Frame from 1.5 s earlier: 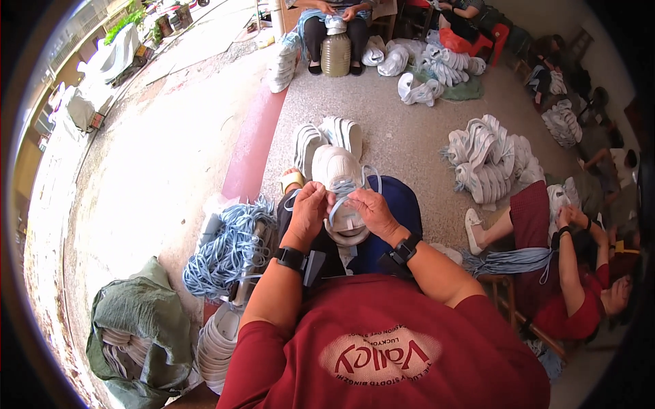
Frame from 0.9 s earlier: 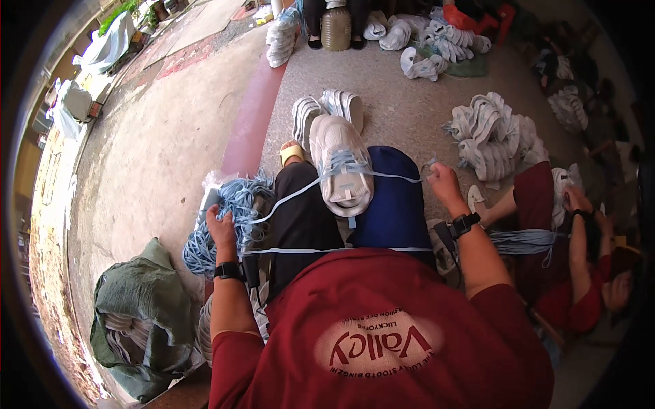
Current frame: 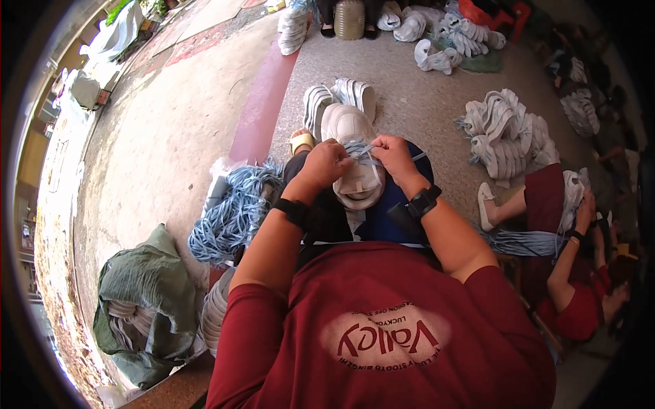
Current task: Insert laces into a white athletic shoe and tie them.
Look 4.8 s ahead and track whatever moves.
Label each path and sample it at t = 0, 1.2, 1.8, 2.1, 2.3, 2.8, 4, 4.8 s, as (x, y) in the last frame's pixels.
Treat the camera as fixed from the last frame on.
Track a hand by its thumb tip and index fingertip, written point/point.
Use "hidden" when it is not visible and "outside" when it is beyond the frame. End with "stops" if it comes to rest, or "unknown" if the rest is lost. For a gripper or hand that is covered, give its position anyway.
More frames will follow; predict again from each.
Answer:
left hand: (349, 161)/(342, 158) (353, 151)/(349, 152) (307, 158)/(300, 163) (310, 172)/(305, 176) (304, 185)/(299, 182) (222, 247)/(219, 236) (337, 172)/(333, 178) (331, 166)/(325, 171)
right hand: (371, 148)/(371, 150) (375, 144)/(384, 154) (408, 150)/(413, 145) (406, 159)/(410, 162) (409, 172)/(413, 171) (483, 211)/(484, 214) (372, 162)/(378, 161) (365, 155)/(371, 155)

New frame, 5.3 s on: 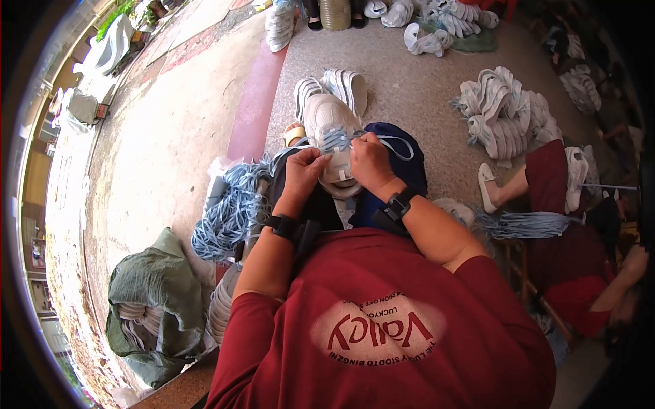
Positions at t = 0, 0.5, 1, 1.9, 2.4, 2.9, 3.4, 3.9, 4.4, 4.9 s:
left hand: (327, 155)/(322, 163) (316, 150)/(316, 156) (325, 150)/(323, 156) (322, 158)/(320, 161) (334, 162)/(330, 163) (245, 206)/(246, 200) (308, 150)/(306, 144) (305, 153)/(306, 162) (280, 166)/(274, 161) (243, 198)/(243, 194)
right hand: (353, 150)/(355, 147) (347, 155)/(348, 155) (341, 152)/(335, 152) (339, 166)/(343, 170) (384, 157)/(386, 168) (432, 158)/(432, 155) (357, 140)/(357, 139) (351, 140)/(361, 142) (428, 144)/(430, 137) (469, 171)/(469, 171)

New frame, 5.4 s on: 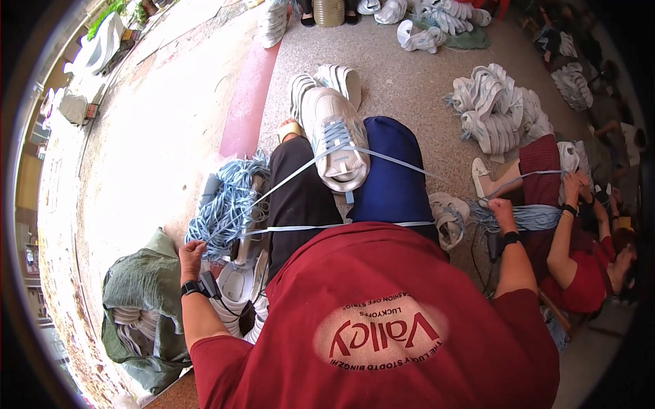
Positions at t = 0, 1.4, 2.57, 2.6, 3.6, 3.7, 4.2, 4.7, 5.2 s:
left hand: (205, 243)/(205, 242) (317, 152)/(316, 156) (325, 151)/(319, 153) (326, 151)/(319, 154) (323, 153)/(323, 153) (322, 154)/(321, 153) (350, 149)/(349, 145) (352, 152)/(348, 154) (338, 155)/(332, 157)
right hand: (489, 203)/(489, 205) (356, 143)/(364, 143) (365, 149)/(366, 147) (365, 149)/(366, 147) (331, 158)/(334, 156) (327, 155)/(331, 154) (363, 153)/(364, 148) stops

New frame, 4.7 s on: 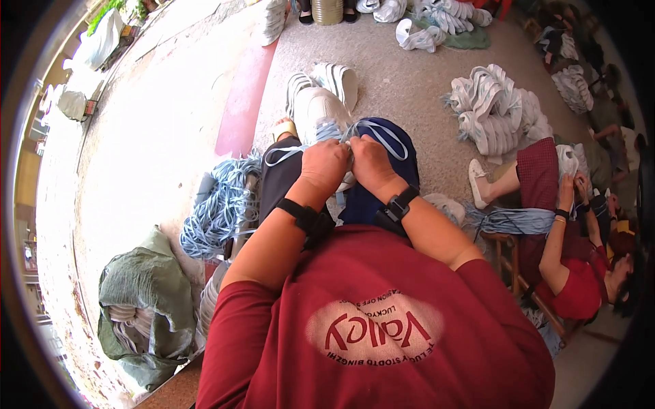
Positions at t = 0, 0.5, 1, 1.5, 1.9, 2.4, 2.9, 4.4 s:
left hand: (344, 154)/(340, 156) (330, 156)/(324, 159) (286, 178)/(282, 175) (315, 174)/(310, 166) (311, 175)/(308, 170) (227, 209)/(226, 209) (242, 209)/(243, 215) (343, 155)/(340, 154)
right hand: (354, 153)/(353, 149) (353, 149)/(358, 149) (337, 174)/(336, 171) (348, 168)/(348, 167) (349, 167)/(350, 167) (453, 154)/(456, 153) (388, 165)/(394, 166) (348, 150)/(350, 151)

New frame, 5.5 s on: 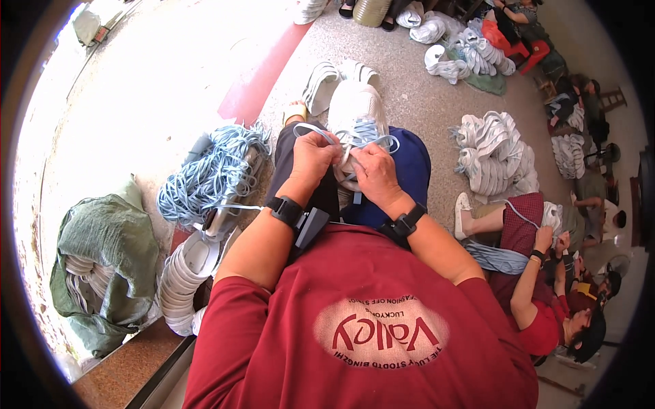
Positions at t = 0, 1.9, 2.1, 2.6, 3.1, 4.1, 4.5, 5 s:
white shoe upper with blue stripes: (357, 131) (425, 127) (453, 107) (467, 85) (340, 179) (305, 197) (366, 169) (391, 115)
light blue shoelace: (363, 133) (449, 120) (445, 120) (430, 120) (400, 121) (341, 166) (396, 150) (426, 109)
unlaced white shoe uppers: hidden (357, 124) (355, 124) (310, 141) (270, 122) (193, 91) (195, 87) (207, 108)
left hand: (339, 146)/(338, 142) (357, 179)/(360, 173) (325, 146)/(326, 132) (300, 150)/(298, 139) (316, 134)/(314, 131) (183, 92)/(187, 93) (159, 101)/(172, 84) (169, 119)/(186, 106)
right hand: (356, 163)/(352, 154) (437, 145)/(440, 127) (472, 137)/(472, 119) (505, 166)/(505, 123) (425, 283)/(425, 257) (366, 261)/(361, 249) (405, 239)/(401, 219) (405, 168)/(411, 155)

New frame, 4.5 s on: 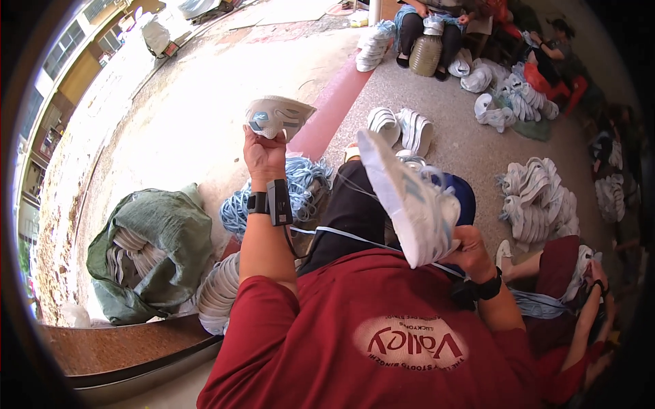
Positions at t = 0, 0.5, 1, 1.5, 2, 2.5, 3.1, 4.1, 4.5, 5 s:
white shoe upper with blue stripes: (411, 199) (436, 157) (416, 194) hidden hidden hidden hidden hidden hidden hidden
light blue shoelace: (435, 184) (462, 152) hidden hidden hidden hidden hidden hidden hidden hidden
unlaced white shoe uppers: (277, 118) (285, 137) (424, 149) (414, 163) (417, 176) (418, 171) (418, 171) (418, 171) (410, 176) (409, 176)
light blue shoelace: (353, 237) (353, 237) (353, 237) (353, 237) (353, 237) (415, 254) (443, 211) (424, 174) (351, 187) (353, 188)
left hand: (246, 122)/(258, 112) (252, 140)/(267, 132) (420, 168)/(414, 163) (415, 214)/(417, 208) (398, 195)/(402, 193) (389, 196)/(395, 192) (436, 217)/(435, 216) (420, 174)/(419, 173) (400, 174)/(398, 177) (400, 177)/(397, 180)
right hand: (439, 261)/(436, 242) (444, 202)/(450, 192) (434, 185)/(431, 184) (407, 185)/(422, 165) (421, 201)/(430, 181) (424, 264)/(424, 262) (435, 214)/(436, 211) (413, 177)/(415, 181) (415, 178)/(419, 178) (415, 184)/(419, 179)

